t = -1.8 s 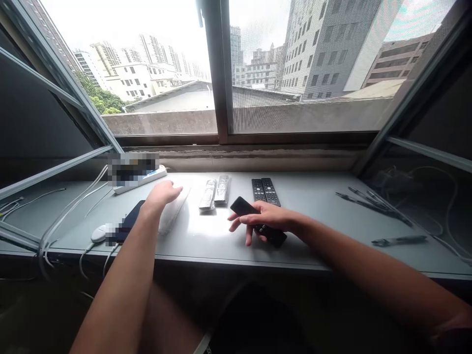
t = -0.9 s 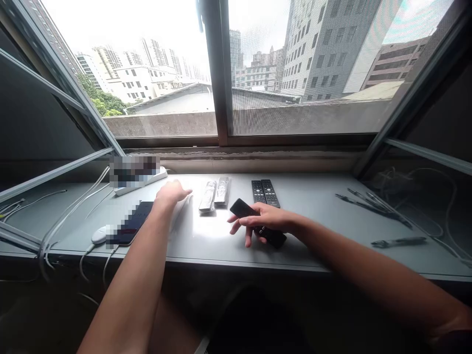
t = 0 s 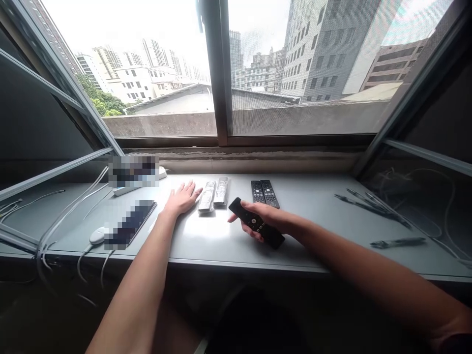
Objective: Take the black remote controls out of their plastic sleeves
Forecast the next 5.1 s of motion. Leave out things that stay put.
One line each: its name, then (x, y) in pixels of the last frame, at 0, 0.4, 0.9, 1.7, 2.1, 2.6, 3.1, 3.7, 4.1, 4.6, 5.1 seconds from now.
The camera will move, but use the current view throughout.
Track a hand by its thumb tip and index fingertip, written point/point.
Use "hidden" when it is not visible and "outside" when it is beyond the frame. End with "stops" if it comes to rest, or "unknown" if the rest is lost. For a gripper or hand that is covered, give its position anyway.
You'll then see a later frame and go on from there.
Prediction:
black remote control: (256, 223) (259, 213) (257, 196) (252, 191) (257, 191) (253, 193) (253, 191) (253, 193) (253, 193) (252, 197) (251, 200)
left hand: (200, 190)/(196, 183) (225, 163)/(228, 167) (244, 168)/(244, 170) (228, 174)/(232, 178) (228, 175)/(232, 179) stops
right hand: (240, 201)/(230, 222) (251, 185)/(239, 206) (255, 185)/(241, 189) (255, 184)/(244, 188) (256, 182)/(245, 184) (254, 184)/(246, 187) (255, 186)/(241, 186) (256, 184)/(241, 187) (254, 183)/(242, 187) (255, 184)/(240, 189) (251, 188)/(239, 191)

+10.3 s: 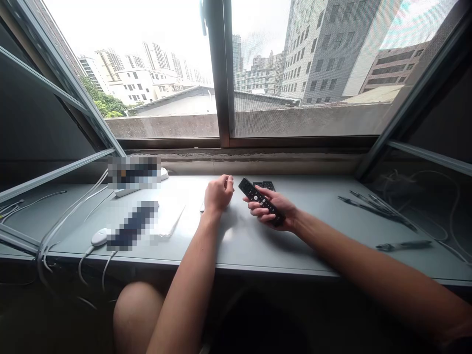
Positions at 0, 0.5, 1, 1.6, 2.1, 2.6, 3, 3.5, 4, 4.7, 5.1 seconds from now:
black remote control: (261, 202) (259, 201) (255, 198) (256, 201) (257, 203) (245, 195) (253, 224) (246, 193) (246, 201) (245, 197) (246, 196)
left hand: (231, 178)/(234, 183) (231, 179)/(234, 183) (231, 178)/(234, 183) (231, 178)/(234, 184) (232, 176)/(236, 184) (236, 172)/(235, 172) (207, 163)/(232, 169) (211, 164)/(228, 170) (238, 184)/(239, 189) (241, 190)/(241, 191) (241, 191)/(242, 192)
right hand: (255, 189)/(244, 196) (256, 192)/(243, 198) (256, 188)/(243, 195) (256, 189)/(243, 195) (253, 197)/(244, 195) (245, 208)/(240, 206) (244, 224)/(237, 218) (243, 203)/(241, 213) (245, 208)/(241, 212) (247, 211)/(240, 221) (244, 213)/(241, 215)

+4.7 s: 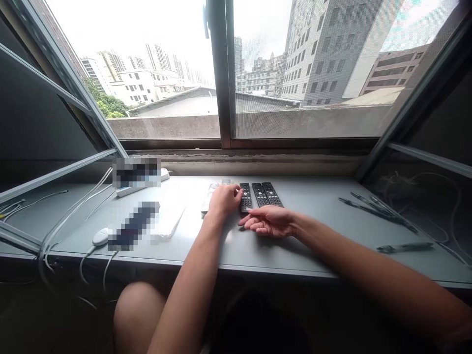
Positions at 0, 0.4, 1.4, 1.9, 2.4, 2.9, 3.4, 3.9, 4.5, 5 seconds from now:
black remote control: hidden hidden hidden hidden hidden (227, 193) (230, 190) (244, 180) (241, 188) (253, 183)
clear plastic sleeve: hidden hidden hidden hidden hidden (227, 193) (230, 190) (244, 181) (243, 189) (255, 183)
left hand: (242, 190)/(242, 192) (242, 192)/(243, 193) (247, 194)/(248, 194) (246, 194)/(246, 195) (236, 187)/(236, 187) (231, 191)/(226, 189) (234, 193)/(229, 184) (243, 174)/(236, 164) (229, 170)/(228, 175) (227, 170)/(229, 179)
right hand: (248, 211)/(241, 222) (244, 214)/(241, 216) (259, 216)/(251, 198) (256, 214)/(249, 199) (255, 215)/(247, 200) (257, 214)/(247, 200) (257, 214)/(248, 201) (259, 211)/(255, 184) (267, 199)/(268, 205) (284, 178)/(283, 187)

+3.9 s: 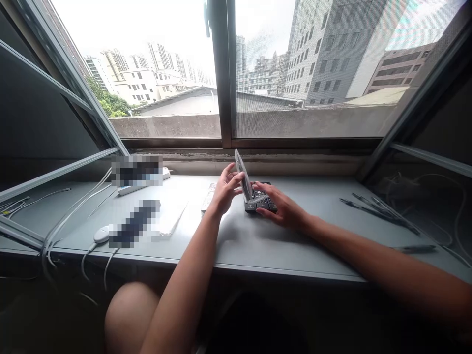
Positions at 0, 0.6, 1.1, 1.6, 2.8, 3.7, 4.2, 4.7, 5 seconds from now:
black remote control: (244, 180) (241, 188) (253, 183) (256, 185) (256, 183) (257, 185) (258, 185) (259, 186) (262, 187)
clear plastic sleeve: (244, 181) (243, 189) (256, 183) (256, 185) (253, 181) (248, 182) (247, 180) (243, 178) (241, 179)
left hand: (243, 174)/(236, 163) (229, 169)/(229, 175) (228, 170)/(229, 179) (235, 173)/(236, 181) (238, 169)/(243, 179) (236, 170)/(242, 182) (238, 170)/(241, 185) (238, 171)/(240, 184) (244, 172)/(246, 184)
right hand: (259, 211)/(255, 184) (267, 199)/(268, 205) (284, 178)/(283, 187) (284, 178)/(285, 182) (273, 186)/(275, 180) (272, 187)/(272, 184) stops

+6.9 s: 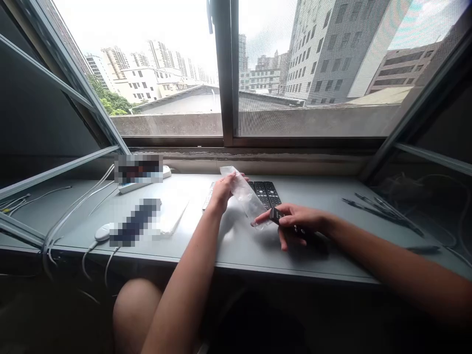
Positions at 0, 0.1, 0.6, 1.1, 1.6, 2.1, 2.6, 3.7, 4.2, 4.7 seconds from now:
black remote control: (296, 227) (296, 228) (295, 226) (295, 232) (298, 236) (295, 230) (302, 237) (300, 235) (293, 199) (261, 181)
clear plastic sleeve: (244, 196) (245, 199) (254, 213) (261, 222) (247, 204) (248, 194) (232, 175) (174, 208) stops
left hand: (237, 171)/(242, 176) (231, 170)/(238, 173) (244, 176)/(254, 179) (254, 182)/(270, 182) (233, 169)/(246, 166) (242, 174)/(249, 175) (230, 179)/(228, 172) (180, 189)/(176, 183) (287, 196)/(287, 183) (247, 162)/(244, 165)
right hand: (278, 222)/(256, 223) (278, 224)/(256, 225) (278, 223)/(254, 217) (280, 226)/(251, 221) (284, 235)/(252, 229) (279, 222)/(253, 218) (294, 241)/(264, 248) (284, 234)/(265, 239) (297, 169)/(287, 172) (277, 185)/(273, 182)

